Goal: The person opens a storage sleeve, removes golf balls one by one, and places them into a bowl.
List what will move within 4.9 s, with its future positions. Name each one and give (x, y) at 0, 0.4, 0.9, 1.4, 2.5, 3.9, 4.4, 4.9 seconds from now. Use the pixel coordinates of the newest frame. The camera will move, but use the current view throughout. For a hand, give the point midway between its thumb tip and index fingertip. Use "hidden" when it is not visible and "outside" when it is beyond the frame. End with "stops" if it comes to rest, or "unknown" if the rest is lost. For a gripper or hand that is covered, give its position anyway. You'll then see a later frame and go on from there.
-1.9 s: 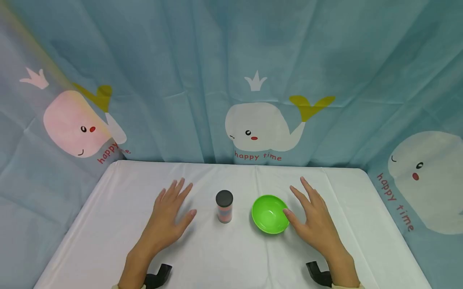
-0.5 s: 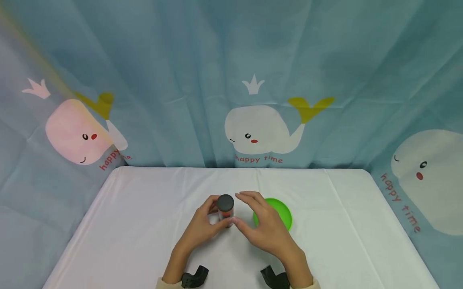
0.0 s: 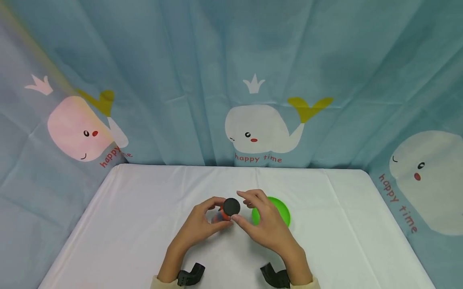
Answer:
clear plastic storage sleeve: (223, 214) (216, 213) (215, 215) (212, 218) (214, 219) (204, 212) (198, 211) (197, 211)
round black cap: (231, 206) (231, 208) (232, 211) (228, 215) (232, 217) (230, 207) (226, 209) (219, 213)
orange golf ball: (226, 213) (223, 211) (223, 213) (219, 216) (223, 217) (212, 209) (205, 207) (204, 207)
blue golf ball: (220, 216) (213, 214) (211, 216) (208, 218) (211, 219) (200, 213) (192, 213) (192, 213)
orange golf ball: (216, 218) (205, 217) (202, 218) (199, 219) (203, 220) (191, 217) (184, 217) (184, 217)
left hand: (226, 216) (221, 216) (219, 217) (214, 220) (217, 221) (206, 215) (199, 213) (200, 212)
right hand: (230, 207) (226, 210) (221, 214) (219, 219) (222, 221) (220, 210) (216, 212) (211, 217)

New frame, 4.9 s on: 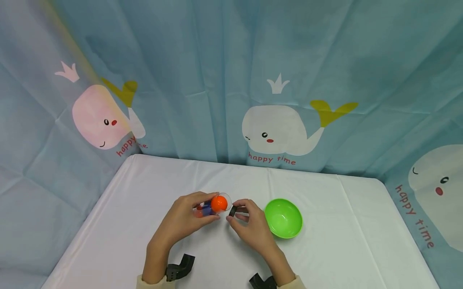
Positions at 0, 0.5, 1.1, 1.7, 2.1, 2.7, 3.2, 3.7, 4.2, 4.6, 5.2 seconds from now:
orange golf ball: (219, 204) (221, 206) (222, 206) (222, 206) (226, 208) (227, 206) (229, 208) (231, 207) (231, 207) (231, 206) (237, 206)
blue golf ball: (207, 209) (209, 210) (210, 210) (210, 211) (213, 210) (214, 211) (214, 210) (215, 209) (215, 204) (215, 200) (222, 202)
left hand: (214, 209) (216, 211) (217, 211) (217, 211) (220, 211) (220, 212) (221, 213) (224, 212) stops
right hand: (225, 214) (228, 214) (232, 214) (231, 215) (228, 216) (237, 209) (239, 207) (235, 206) stops

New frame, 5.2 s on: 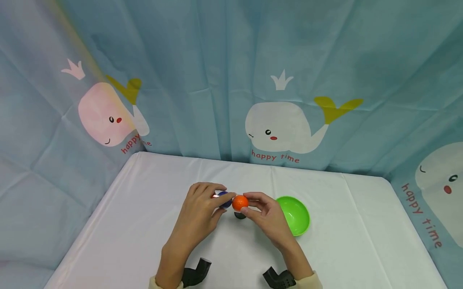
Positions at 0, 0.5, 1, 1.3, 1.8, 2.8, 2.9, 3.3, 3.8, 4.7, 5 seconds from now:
orange golf ball: (240, 203) (246, 200) (256, 199) (268, 196) (276, 193) (293, 206) (295, 206) (293, 205) (293, 206) (292, 218) (292, 218)
orange golf ball: hidden (208, 193) (208, 205) stops
right hand: (237, 204) (243, 203) (251, 200) (262, 198) (273, 196) (290, 206) (291, 206) (287, 207) (287, 209) (291, 199) (288, 200)

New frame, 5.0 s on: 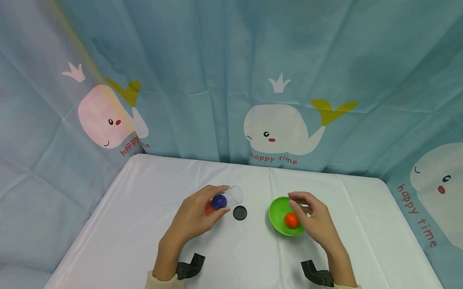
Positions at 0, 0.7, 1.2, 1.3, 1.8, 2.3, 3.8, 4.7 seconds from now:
blue golf ball: (219, 202) (222, 200) (228, 199) (228, 198) (226, 197) (226, 197) (255, 203) (277, 197)
orange golf ball: (209, 208) hidden hidden hidden hidden hidden (233, 202) hidden
left hand: (225, 201) (231, 203) (238, 206) (238, 206) (234, 204) stops
right hand: (286, 200) (269, 204) (252, 204) (251, 204) (247, 205) (246, 205) (251, 204) (274, 198)

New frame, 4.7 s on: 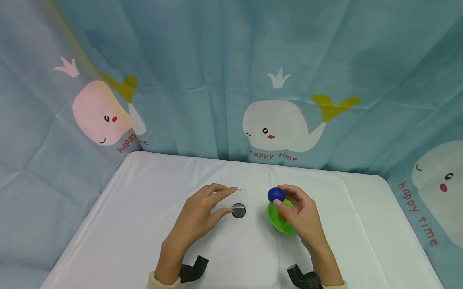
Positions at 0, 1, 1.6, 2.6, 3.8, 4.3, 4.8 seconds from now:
blue golf ball: (276, 196) (289, 197) (285, 205) (282, 208) (280, 219) stops
right hand: (273, 196) (285, 199) (279, 207) (275, 209) (282, 205) (266, 203) (257, 202)

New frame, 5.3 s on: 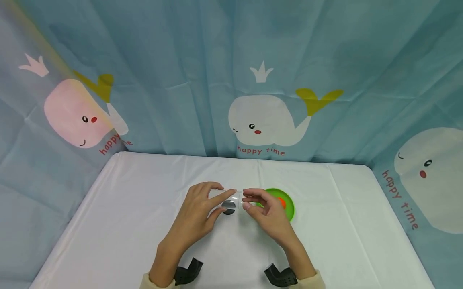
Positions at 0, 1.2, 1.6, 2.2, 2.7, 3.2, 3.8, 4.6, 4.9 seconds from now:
clear plastic storage sleeve: (218, 198) (214, 196) (213, 196) (214, 196) (211, 195) (213, 199) (214, 200) (208, 196) (206, 197)
orange golf ball: hidden hidden (224, 197) (236, 200) (245, 198) (262, 195) (275, 199) (283, 202) (284, 204)
left hand: (225, 203) (219, 201) (219, 201) (219, 202) (217, 199) (218, 201) (215, 200) (208, 192) (207, 195)
right hand: (238, 201) (233, 202) (232, 202) (232, 201) (241, 199) (260, 197) (273, 200) (281, 203) (281, 205)

